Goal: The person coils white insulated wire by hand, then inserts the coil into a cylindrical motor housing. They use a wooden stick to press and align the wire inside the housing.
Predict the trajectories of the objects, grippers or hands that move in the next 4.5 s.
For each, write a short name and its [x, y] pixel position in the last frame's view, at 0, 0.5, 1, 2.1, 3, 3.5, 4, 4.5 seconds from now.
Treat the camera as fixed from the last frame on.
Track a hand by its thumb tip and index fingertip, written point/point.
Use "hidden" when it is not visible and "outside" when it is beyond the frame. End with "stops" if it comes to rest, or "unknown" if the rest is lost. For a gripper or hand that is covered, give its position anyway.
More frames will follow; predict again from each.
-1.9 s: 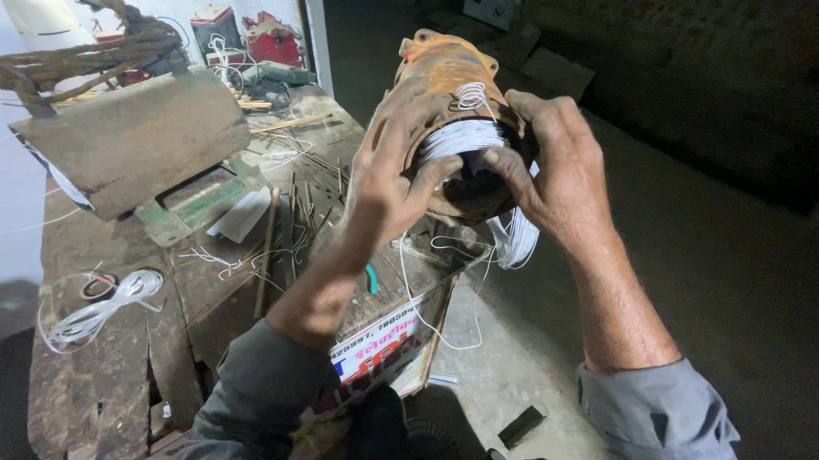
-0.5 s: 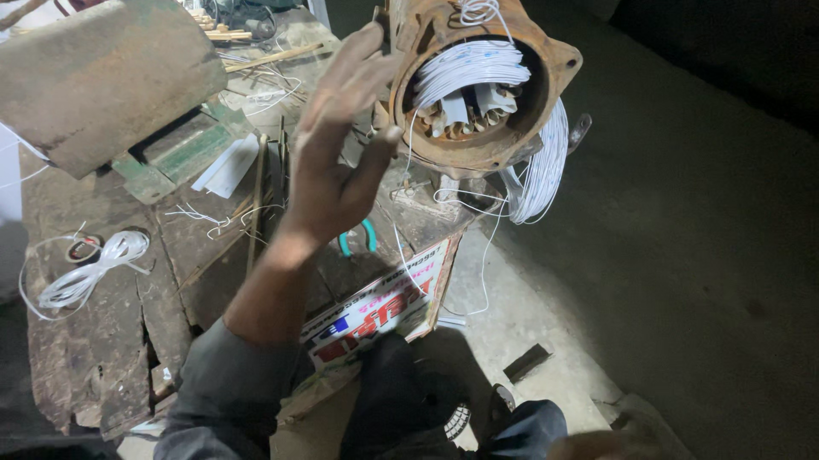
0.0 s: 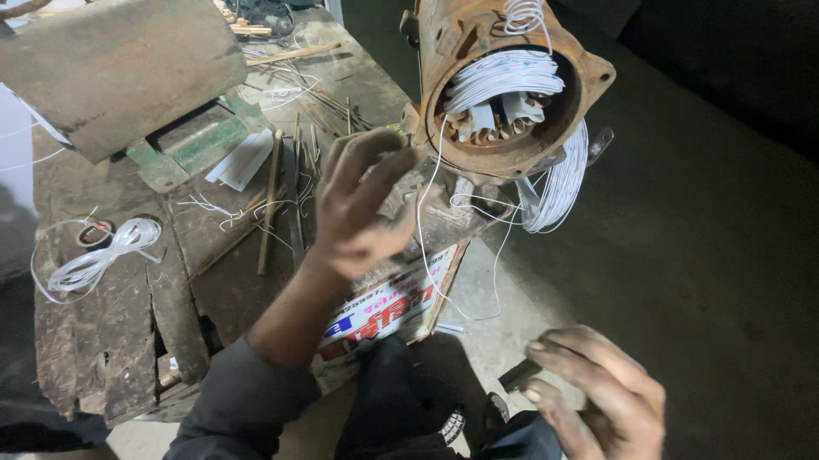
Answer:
rusty orange cylindrical motor housing: [502, 80] [502, 80] [502, 80] [502, 80] [476, 83] [459, 82] [456, 67] [456, 67]
left hand: [443, 184]/[417, 153] [432, 161]/[431, 143] [426, 209]/[468, 203] [379, 174]/[362, 156] [435, 100]/[427, 17] [367, 58]/outside unknown
right hand: [530, 394]/[534, 359] [473, 346]/[481, 318] [454, 294]/[459, 286] [557, 284]/[560, 275] [538, 298]/[541, 294] [564, 260]/[562, 262] [532, 248]/[529, 248] [526, 248]/[526, 249]

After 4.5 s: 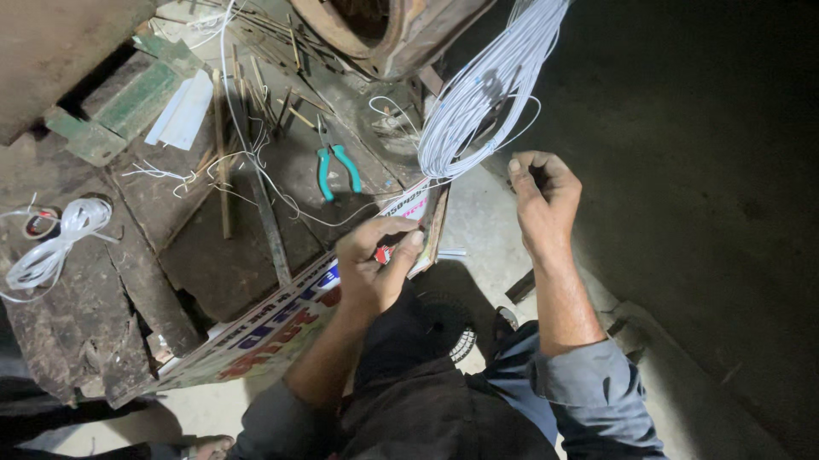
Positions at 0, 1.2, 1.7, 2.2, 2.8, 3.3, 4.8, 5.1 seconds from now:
large bundle of white wire coils: [489, 92] [490, 96] [509, 62] [499, 78] [515, 79] [511, 63] [535, 64] [539, 77]
left hand: [413, 241]/[411, 232] [463, 145]/[440, 106] [446, 131]/[431, 89] [432, 134]/[430, 98] [446, 120]/[451, 114] [456, 139]/[436, 88] [468, 140]/[459, 108] [449, 133]/[444, 86]
right hand: [515, 162]/[515, 163] [539, 80]/[499, 93] [578, 51]/[576, 47] [583, 23]/[580, 10] outside outside outside outside

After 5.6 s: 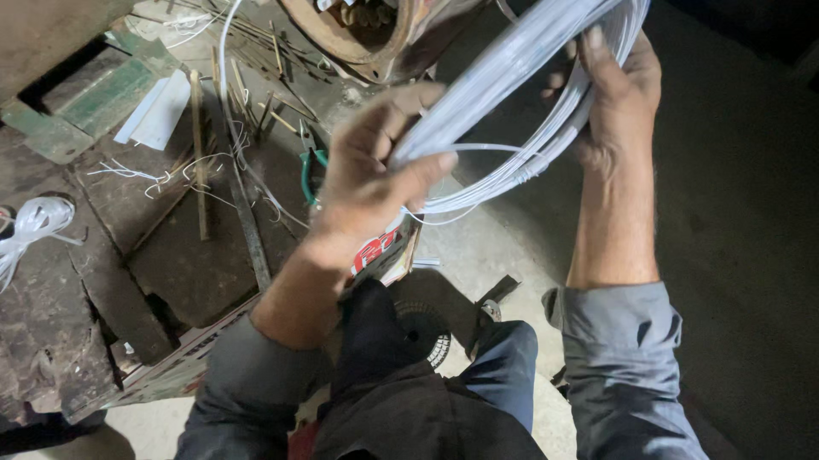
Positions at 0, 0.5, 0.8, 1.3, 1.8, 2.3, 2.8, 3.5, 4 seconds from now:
large bundle of white wire coils: [518, 102] [517, 98] [506, 126] [482, 147] [472, 148] [481, 121] [512, 148] [539, 121] [530, 124]
small white wire coil: hidden hidden hidden hidden hidden hidden [511, 193] [494, 238] [457, 262]
left hand: [448, 165]/[442, 100] [445, 125]/[447, 74] [439, 156]/[449, 118] [416, 163]/[426, 145] [392, 151]/[417, 118] [384, 138]/[407, 101] [441, 161]/[454, 105] [461, 128]/[465, 98] [426, 142]/[441, 121]
right hand: [595, 39]/[601, 21] [551, 165]/[563, 171] [612, 136]/[623, 145] [587, 95]/[612, 68] [590, 86]/[573, 80] [598, 149]/[624, 147] [516, 167]/[505, 127] [464, 270]/[494, 231] [416, 276]/[437, 214]

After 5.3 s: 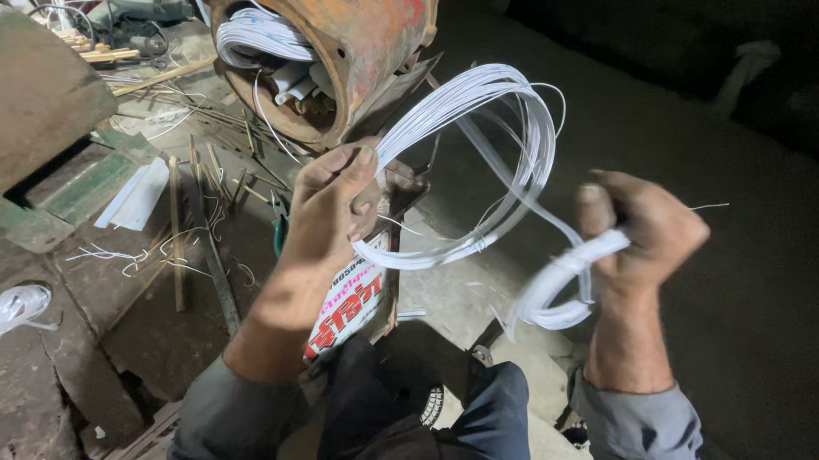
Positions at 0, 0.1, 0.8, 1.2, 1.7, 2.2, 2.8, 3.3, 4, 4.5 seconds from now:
large bundle of white wire coils: [454, 166] [456, 169] [459, 143] [456, 131] [442, 131] [430, 155] [408, 186] stops
small white wire coil: [566, 279] [545, 274] [615, 312] [616, 328] [603, 338] [698, 366] [564, 375] [461, 356] [483, 333] [445, 380]
left hand: [366, 154]/[389, 149] [361, 154]/[383, 158] [374, 123]/[387, 135] [390, 111]/[407, 109] [402, 114]/[410, 100] [411, 194]/[396, 152] [419, 303]/[400, 261] [425, 348]/[418, 307] [436, 311]/[458, 289] [425, 364]/[446, 358]
right hand: [595, 181]/[597, 184] [567, 183]/[575, 185] [657, 253]/[641, 244] [660, 275]/[643, 262] [645, 288]/[629, 275] [717, 334]/[748, 289] [545, 308]/[565, 306] [467, 351]/[467, 306] [510, 336]/[518, 311] [483, 290]/[500, 246]

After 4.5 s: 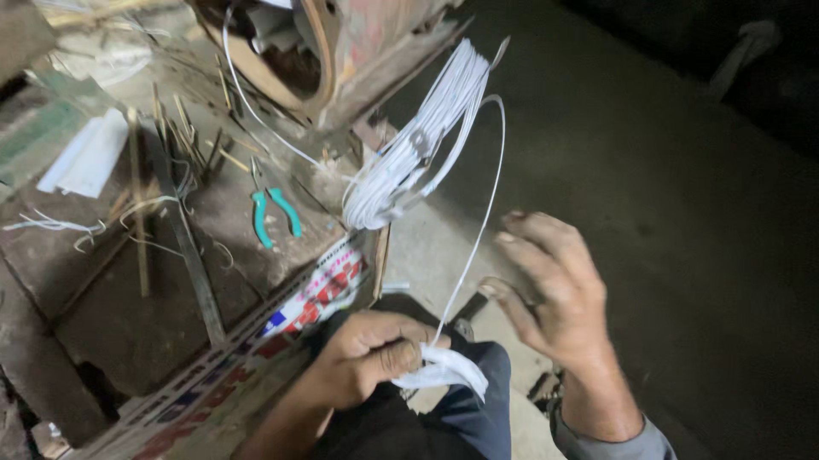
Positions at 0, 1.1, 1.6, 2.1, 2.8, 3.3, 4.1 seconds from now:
small white wire coil: [435, 371] [403, 345] [444, 351] [507, 356] [546, 333] [563, 334] [416, 287]
short white tie wire: hidden hidden [414, 280] [413, 279] [400, 287] [407, 297] hidden
left hand: [416, 354]/[437, 347] [340, 294]/[371, 288] [401, 272]/[432, 267] [413, 299]/[431, 276] [383, 287]/[410, 279] [361, 324]/[373, 290] [382, 324]/[392, 298]
right hand: [481, 282]/[504, 238] [457, 305]/[473, 263] [429, 334]/[428, 270] [482, 287]/[461, 253] [517, 235]/[481, 228] [504, 235]/[476, 243] [450, 261]/[469, 260]

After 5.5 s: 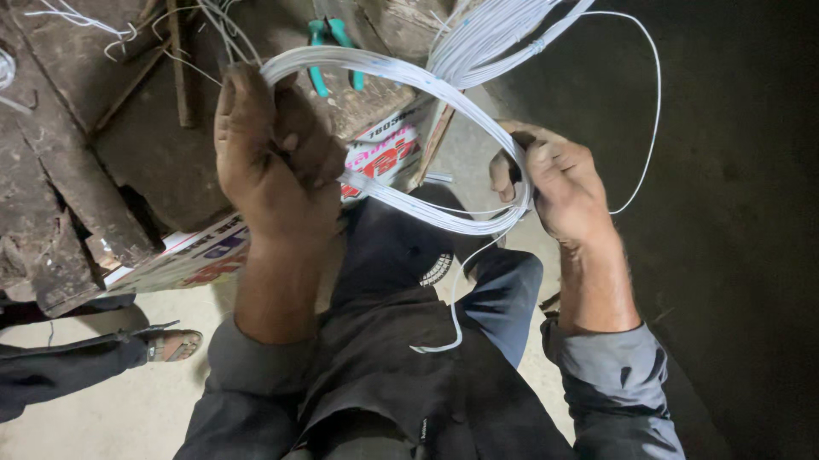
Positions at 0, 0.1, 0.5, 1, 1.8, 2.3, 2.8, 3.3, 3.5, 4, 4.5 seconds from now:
small white wire coil: [394, 141] [391, 140] [386, 132] [441, 163] [449, 176] [441, 172] [346, 144] [320, 137] [320, 144] [308, 158] [274, 140]
left hand: [238, 83]/[275, 109] [233, 83]/[273, 104] [215, 83]/[254, 117] [362, 143]/[355, 112] [394, 158]/[425, 123] [344, 79]/[367, 87] [126, 46]/[194, 68] [75, 65]/[147, 44] [76, 71]/[144, 65] [44, 108]/[97, 89] outside/[15, 52]
right hand: [539, 148]/[494, 132] [564, 149]/[498, 133] [460, 255]/[496, 141] [466, 223]/[480, 155] [478, 228]/[491, 181] [479, 222]/[498, 197] [517, 217]/[577, 181] [504, 224]/[496, 207] [503, 228]/[498, 207] [531, 270]/[512, 266] [520, 320]/[504, 288]

